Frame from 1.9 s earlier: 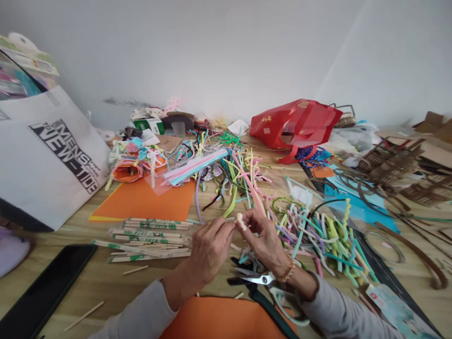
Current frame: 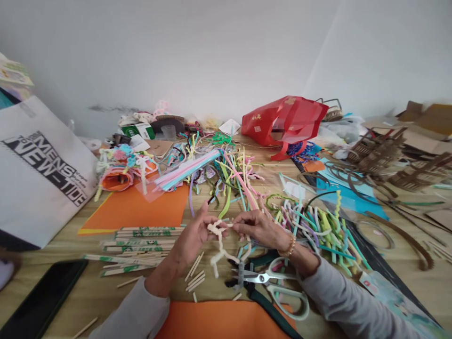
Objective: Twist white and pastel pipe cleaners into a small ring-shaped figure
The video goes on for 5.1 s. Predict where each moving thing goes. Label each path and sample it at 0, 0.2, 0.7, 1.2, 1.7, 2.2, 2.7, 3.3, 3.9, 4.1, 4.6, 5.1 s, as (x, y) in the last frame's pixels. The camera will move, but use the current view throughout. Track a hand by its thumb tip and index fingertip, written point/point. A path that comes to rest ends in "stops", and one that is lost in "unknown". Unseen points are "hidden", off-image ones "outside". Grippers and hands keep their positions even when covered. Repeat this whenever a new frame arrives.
white pipe cleaner ring with grey tail: (230, 243) (232, 247) (234, 248) (230, 293) (223, 265) (224, 257) (224, 257) (226, 259) (229, 261) (230, 262) (232, 267) (234, 267)
short pink pipe cleaner: hidden hidden hidden (237, 229) (234, 226) (234, 219) (235, 217) (234, 223) (236, 233) (236, 235) (234, 237) (232, 238)
left hand: (210, 205)/(225, 226) (227, 226)/(224, 234) (233, 235)/(233, 243) (230, 271)/(226, 281) (218, 245)/(215, 251) (222, 240)/(220, 247) (223, 242)/(220, 247) (226, 243)/(222, 250) (228, 245)/(227, 252) (230, 246)/(227, 254) (232, 246)/(233, 251) (235, 246)/(234, 255)
right hand: (232, 228)/(234, 236) (231, 230)/(232, 235) (231, 229)/(230, 229) (243, 206)/(244, 211) (238, 224)/(238, 226) (232, 227)/(233, 229) (233, 224)/(232, 224) (231, 226)/(230, 225) (233, 237)/(232, 234) stops

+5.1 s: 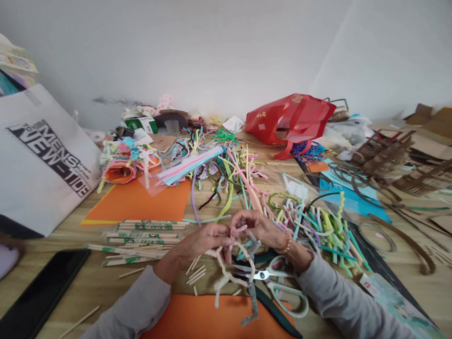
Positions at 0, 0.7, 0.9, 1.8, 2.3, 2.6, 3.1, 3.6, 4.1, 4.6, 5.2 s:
white pipe cleaner ring with grey tail: (235, 263) (228, 228) (228, 229) (231, 234) (231, 238) (231, 237) (229, 246) (234, 245) (234, 247) (227, 247) (226, 245)
short pink pipe cleaner: (234, 234) (216, 209) (217, 208) (222, 214) (223, 217) (222, 216) (224, 218) (231, 219) (231, 219) (224, 217) (228, 219)
left hand: (237, 242)/(235, 251) (222, 216)/(222, 216) (220, 216)/(221, 217) (226, 218)/(226, 226) (228, 224)/(230, 236) (226, 225)/(225, 234) (228, 225)/(228, 230) (232, 227)/(233, 233) (234, 228)/(231, 229) stops
right hand: (234, 235)/(234, 232) (234, 219)/(242, 229) (234, 219)/(240, 232) (236, 217)/(234, 224) (232, 220)/(236, 227) (233, 225)/(234, 208) (232, 229)/(229, 227) (232, 223)/(234, 230) (232, 221)/(233, 223) (236, 231)/(224, 227) (232, 227)/(228, 227)

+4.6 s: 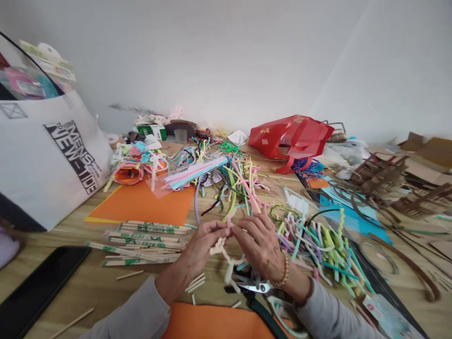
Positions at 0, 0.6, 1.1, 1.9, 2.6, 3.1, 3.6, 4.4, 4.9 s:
white pipe cleaner ring with grey tail: (230, 252) (230, 251) (239, 252) (243, 249) (241, 255) (240, 252) (243, 256) (234, 255) (234, 255)
short pink pipe cleaner: (230, 222) (233, 225) (242, 228) (240, 225) (235, 226) (232, 224) (229, 228) (227, 229) (228, 231)
left hand: (234, 232)/(230, 232) (237, 232)/(232, 235) (240, 234)/(241, 240) (239, 238)/(240, 233) (237, 235)/(237, 233) (237, 233)/(234, 236) (238, 238)/(234, 237) (236, 240)/(231, 244) (238, 242)/(232, 242)
right hand: (240, 238)/(229, 232) (237, 233)/(232, 233) (236, 239)/(234, 244) (239, 228)/(244, 244) (240, 230)/(238, 247) (236, 236)/(237, 243) (239, 231)/(242, 246) (239, 238)/(237, 244) (240, 240)/(237, 246)

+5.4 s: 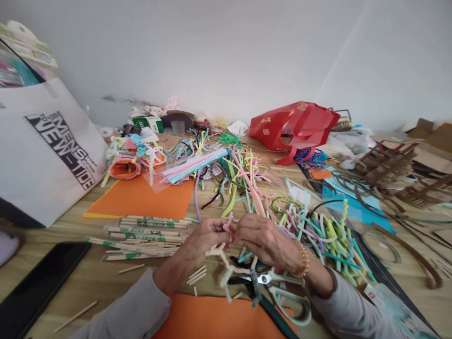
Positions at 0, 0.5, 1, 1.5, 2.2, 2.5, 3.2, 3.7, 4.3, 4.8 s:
white pipe cleaner ring with grey tail: (234, 254) (227, 247) (228, 216) (226, 216) (232, 228) (232, 229) (231, 232) stops
short pink pipe cleaner: (228, 225) (222, 216) (208, 203) (211, 206) (220, 214) (222, 215) (222, 216) (225, 220) (224, 219) (221, 216)
left hand: (238, 241)/(233, 238) (231, 227)/(229, 227) (218, 210)/(215, 209) (224, 212)/(219, 214) (234, 219)/(228, 220) (234, 221)/(230, 221) (234, 224)/(233, 224) (233, 229)/(234, 226) (234, 228)/(233, 228) (234, 224)/(232, 225)
right hand: (239, 242)/(235, 250) (237, 247)/(233, 245) (229, 270)/(223, 273) (229, 245)/(227, 253) (238, 220)/(235, 225) (235, 223)/(234, 226) (234, 225)/(234, 232) (234, 222)/(236, 232) (235, 224)/(236, 231) (237, 225)/(236, 232)

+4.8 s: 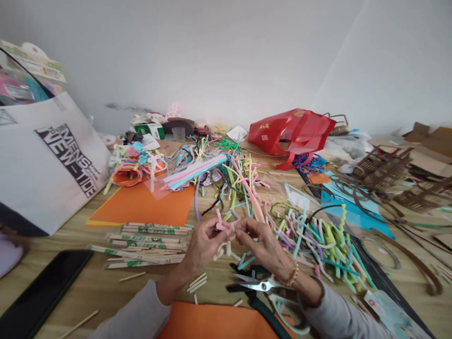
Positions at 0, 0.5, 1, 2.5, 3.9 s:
short pink pipe cleaner: (221, 223) (220, 223) (219, 224) (224, 228) (227, 234)
left hand: (234, 231)/(231, 232) (235, 231)/(231, 233) (234, 231)/(230, 232) (236, 236)/(233, 242) (238, 240)/(236, 246)
right hand: (236, 232)/(236, 239) (236, 231)/(234, 238) (236, 235)/(233, 236) (237, 234)/(240, 242) (244, 241)/(245, 247)

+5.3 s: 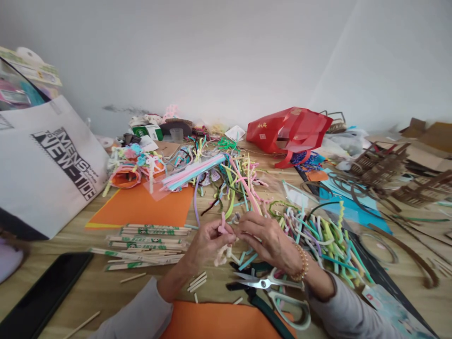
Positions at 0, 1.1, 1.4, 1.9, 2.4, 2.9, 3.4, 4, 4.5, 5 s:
white pipe cleaner ring with grey tail: (226, 250) (228, 248) (229, 244) (228, 242) (232, 239) (240, 236) (228, 242) (231, 243) stops
short pink pipe cleaner: (223, 226) (227, 226) (228, 223) (228, 223) (235, 227) (238, 232) (233, 226) (236, 229) (239, 224) (242, 233)
left hand: (238, 238)/(231, 240) (238, 237)/(236, 235) (238, 233)/(237, 231) (236, 232)/(234, 231) (237, 235)/(242, 233) (242, 242)/(243, 242) (238, 235)/(233, 234) (243, 242)/(236, 233) (236, 236)/(236, 238) (238, 232)/(237, 239)
right hand: (241, 235)/(237, 239) (244, 232)/(241, 236) (245, 230)/(243, 234) (242, 232)/(235, 234) (237, 238)/(236, 236) (237, 234)/(245, 236) (242, 234)/(240, 213) (238, 234)/(239, 239) (240, 232)/(238, 234) (240, 235)/(240, 239)

